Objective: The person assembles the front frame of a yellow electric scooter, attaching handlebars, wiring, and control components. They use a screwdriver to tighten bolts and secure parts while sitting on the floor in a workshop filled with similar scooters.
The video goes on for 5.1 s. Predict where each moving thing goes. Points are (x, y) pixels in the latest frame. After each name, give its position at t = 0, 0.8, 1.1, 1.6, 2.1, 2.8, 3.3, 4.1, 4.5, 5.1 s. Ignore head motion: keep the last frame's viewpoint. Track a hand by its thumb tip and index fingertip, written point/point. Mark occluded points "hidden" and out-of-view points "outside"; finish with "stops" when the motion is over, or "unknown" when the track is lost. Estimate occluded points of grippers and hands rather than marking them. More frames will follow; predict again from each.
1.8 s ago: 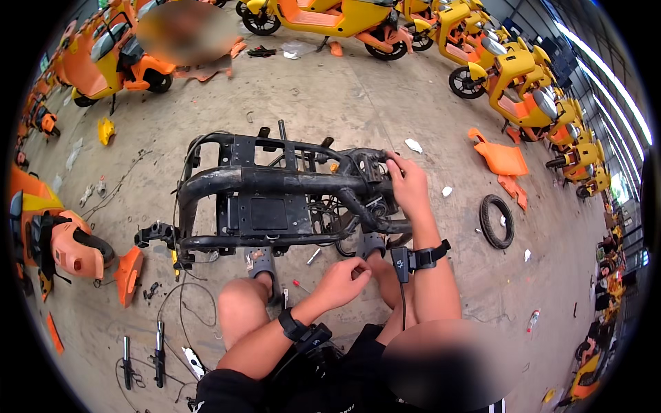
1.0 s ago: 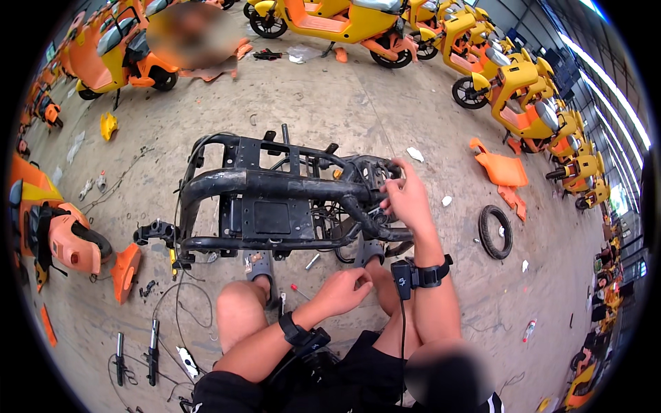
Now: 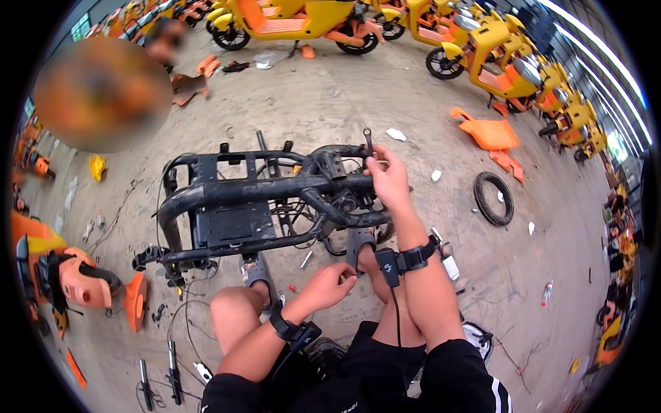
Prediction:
dark metal wrench: (370, 151) (357, 151) (350, 157) (356, 160) (363, 163) (295, 167) (362, 144) (352, 163) (328, 176) (333, 147)
right hand: (369, 160)/(368, 149) (361, 157)/(354, 145) (359, 153)/(346, 142) (357, 158)/(345, 148) (360, 168)/(363, 153) (297, 158)/(294, 157) (364, 162)/(357, 157) (359, 164)/(359, 174) (337, 165)/(324, 172) (334, 149)/(322, 147)

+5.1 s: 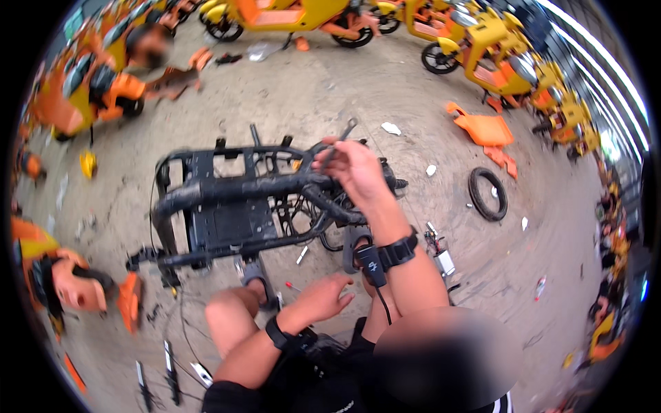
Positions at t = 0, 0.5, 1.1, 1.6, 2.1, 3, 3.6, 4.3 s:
dark metal wrench: (338, 142) (354, 150) (357, 153) hidden hidden hidden hidden (321, 172)
left hand: (353, 296)/(350, 283) (353, 296)/(350, 283) (354, 297)/(352, 284) (364, 291)/(361, 285) (363, 275)/(357, 266) (358, 280)/(354, 275) (356, 285)/(356, 280) (349, 301)/(347, 292)
right hand: (340, 144)/(327, 142) (362, 152)/(355, 139) (365, 158)/(351, 142) (372, 151)/(367, 136) (345, 141)/(338, 125) (335, 151)/(327, 134) (329, 134)/(326, 120) (312, 143)/(312, 126)

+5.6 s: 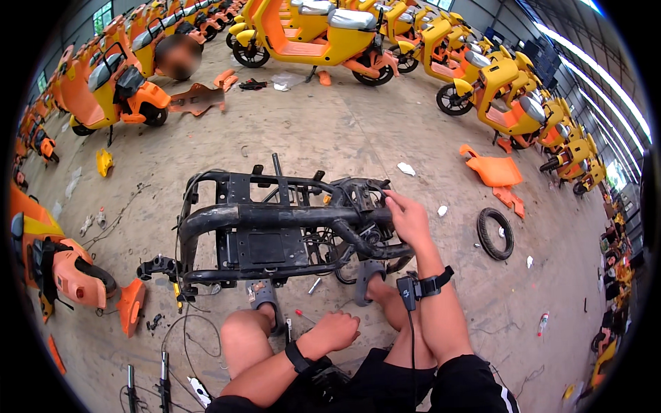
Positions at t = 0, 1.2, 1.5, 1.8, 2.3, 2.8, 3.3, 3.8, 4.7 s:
dark metal wrench: (387, 196) (324, 182) (310, 179) (314, 179) (348, 190) (378, 201) (390, 190) (386, 193) (372, 205)
right hand: (390, 200)/(388, 191) (349, 205)/(339, 197) (313, 176)/(311, 163) (319, 174)/(313, 158) (372, 207)/(395, 168) (381, 212)/(381, 202) (394, 200)/(393, 180) (391, 204)/(378, 183) (371, 205)/(369, 192)

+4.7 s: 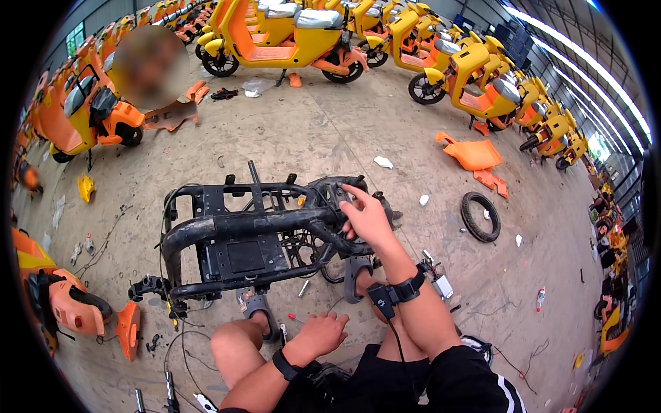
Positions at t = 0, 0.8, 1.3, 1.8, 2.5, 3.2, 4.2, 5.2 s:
dark metal wrench: (349, 202) (323, 173) (359, 207) (357, 186) (351, 187) (321, 210) hidden (369, 162)
right hand: (347, 203)/(344, 189) (299, 188)/(313, 150) (360, 200)/(362, 193) (358, 188)/(352, 180) (354, 191)/(347, 182) (338, 205)/(333, 198) (301, 203)/(306, 173) (348, 157)/(347, 158)

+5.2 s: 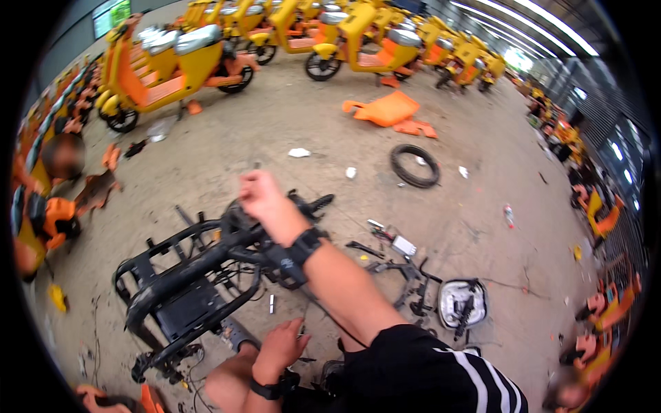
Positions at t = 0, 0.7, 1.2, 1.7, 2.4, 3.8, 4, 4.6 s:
dark metal wrench: (255, 176) (244, 189) (244, 189) (244, 189) (245, 204) (270, 211) (240, 217) (196, 210)
left hand: (307, 337)/(301, 321) (301, 330)/(294, 315) (302, 345)/(299, 332) (293, 328)/(289, 317) (304, 319)/(299, 311) (320, 321)/(312, 309) (318, 323)/(311, 311) (308, 329)/(299, 318)
right hand: (244, 174)/(244, 175) (298, 182)/(291, 185) (584, 183)/(584, 181) (333, 116)/(318, 107) (278, 204)/(262, 194) (282, 196)/(287, 199) (273, 227)/(270, 216) (211, 205)/(213, 195)

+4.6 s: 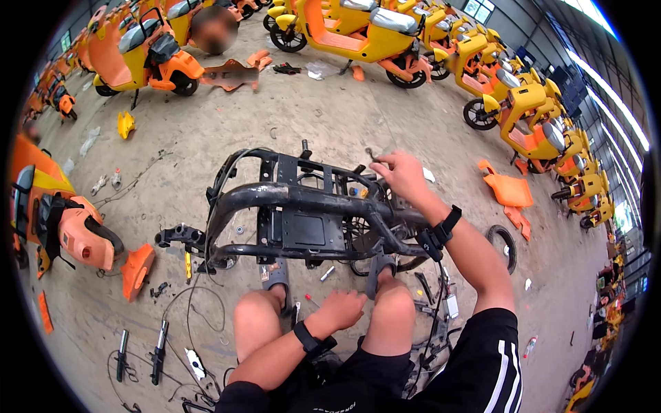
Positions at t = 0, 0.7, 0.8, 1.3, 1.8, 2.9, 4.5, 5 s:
dark metal wrench: (375, 162) (424, 208) (422, 211) (374, 200) (382, 147) (427, 213) (468, 410) hidden
left hand: (360, 314)/(359, 301) (370, 320)/(373, 307) (373, 320)/(375, 307) (365, 316)/(365, 304) (352, 315)/(352, 303) (364, 316)/(366, 303) outside outside
right hand: (375, 166)/(379, 160) (429, 212)/(431, 213) (425, 220)/(428, 213) (372, 211)/(373, 200) (377, 147)/(382, 135) (433, 212)/(436, 233) unknown

